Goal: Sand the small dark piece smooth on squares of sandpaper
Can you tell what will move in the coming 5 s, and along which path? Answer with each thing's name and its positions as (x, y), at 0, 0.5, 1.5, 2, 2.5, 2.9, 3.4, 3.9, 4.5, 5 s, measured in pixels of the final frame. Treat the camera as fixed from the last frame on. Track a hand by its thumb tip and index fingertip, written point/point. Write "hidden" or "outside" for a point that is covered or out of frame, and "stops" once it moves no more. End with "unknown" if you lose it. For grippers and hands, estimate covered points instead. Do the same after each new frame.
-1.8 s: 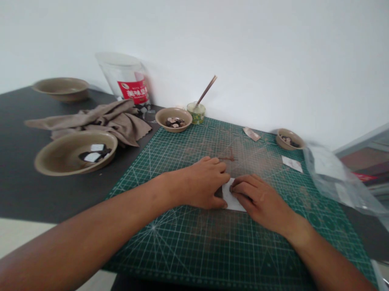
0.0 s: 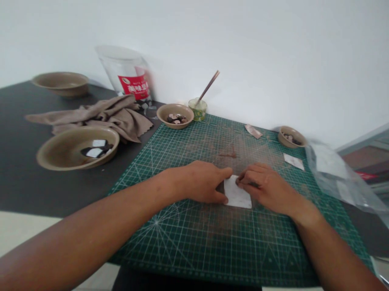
small dark piece: (238, 182) (242, 197) (239, 201) (230, 191) (240, 181) (240, 182) (238, 197) (231, 193) (241, 196) (228, 192)
right hand: (240, 189)/(240, 194) (243, 198)/(243, 202) (240, 200)/(240, 204) (239, 195)/(238, 200) (242, 190)/(240, 195) (241, 191)/(240, 194) (241, 195)/(240, 201) (242, 196)/(240, 201) (240, 197)/(240, 203) (236, 193)/(236, 198)

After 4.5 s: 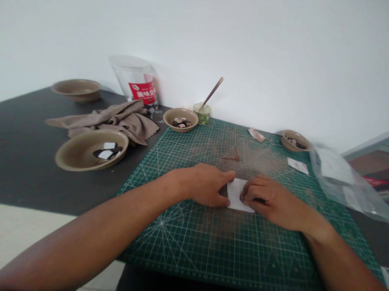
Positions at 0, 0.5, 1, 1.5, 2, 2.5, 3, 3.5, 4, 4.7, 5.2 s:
small dark piece: (243, 198) (230, 193) (243, 185) (239, 204) (235, 186) (245, 184) (239, 205) (237, 182) (242, 194) (241, 194) (233, 197)
right hand: (242, 198)/(242, 205) (238, 195)/(238, 200) (243, 191)/(243, 197) (241, 200)/(242, 206) (241, 192)/(240, 196) (245, 191)/(245, 196) (242, 199)/(242, 204) (242, 191)/(242, 196) (241, 194)/(242, 199) (241, 195)/(242, 200) (241, 197)/(241, 203)

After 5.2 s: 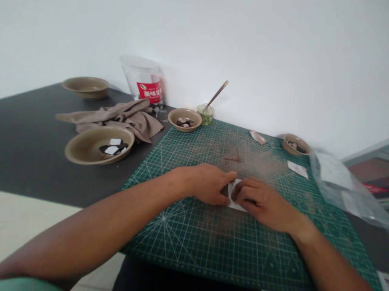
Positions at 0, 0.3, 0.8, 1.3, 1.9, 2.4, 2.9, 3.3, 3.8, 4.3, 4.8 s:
small dark piece: (234, 196) (239, 203) (235, 200) (240, 185) (238, 198) (238, 198) (236, 199) (236, 199) (233, 198) (241, 185) (237, 204)
right hand: (242, 197)/(242, 203) (243, 202)/(242, 208) (243, 203)/(242, 209) (243, 193)/(243, 199) (262, 191)/(268, 186) (277, 189)/(274, 181) (241, 203)/(236, 204) (241, 205)/(235, 208) (240, 201)/(240, 204) (241, 194)/(242, 197) (241, 200)/(242, 203)

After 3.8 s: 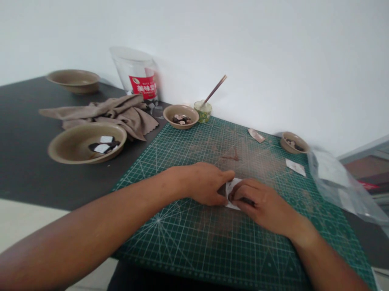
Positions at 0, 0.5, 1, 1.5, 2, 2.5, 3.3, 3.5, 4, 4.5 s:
small dark piece: (231, 198) (238, 185) (235, 204) (238, 183) (241, 186) (236, 203) (232, 191) (242, 187) (233, 194) (235, 182)
right hand: (238, 201)/(238, 204) (239, 194)/(240, 197) (238, 200)/(240, 203) (242, 191)/(244, 194) (245, 192)/(245, 196) (240, 201)/(241, 206) (239, 193)/(240, 197) (241, 190)/(242, 194) (238, 193)/(238, 197) (240, 190)/(238, 192)

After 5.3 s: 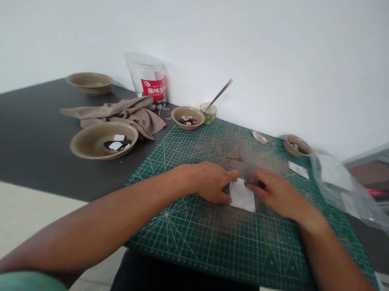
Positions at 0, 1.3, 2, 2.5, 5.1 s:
small dark piece: (246, 184) (240, 194) (262, 174) hidden (263, 178)
white sandpaper square: (243, 195) (241, 197) (242, 195) (255, 178) (229, 144)
left hand: (230, 203)/(233, 184) (231, 204)/(233, 183) (231, 203)/(234, 180) (232, 158)/(238, 146) (218, 136)/(216, 138)
right hand: (247, 191)/(247, 194) (246, 199)/(246, 203) (259, 178)/(258, 180) (264, 182)/(260, 181) unknown

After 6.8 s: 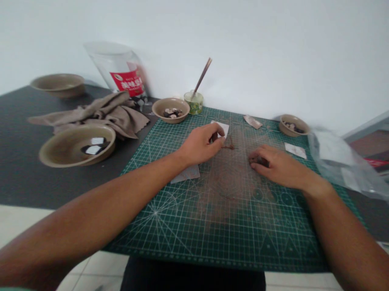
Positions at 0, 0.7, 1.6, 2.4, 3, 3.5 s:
small dark piece: (252, 162) (268, 146) (243, 149) (244, 157) (215, 122) hidden
left hand: (223, 140)/(222, 139) (221, 137)/(220, 137) (241, 157)/(240, 145) (248, 167)/(248, 161) (219, 117)/(214, 125) (208, 112)/(202, 120)
right hand: (253, 165)/(250, 163) (269, 147)/(266, 147) (248, 150)/(248, 142) (249, 162)/(251, 153) (206, 192)/(200, 172) (186, 185)/(188, 170)

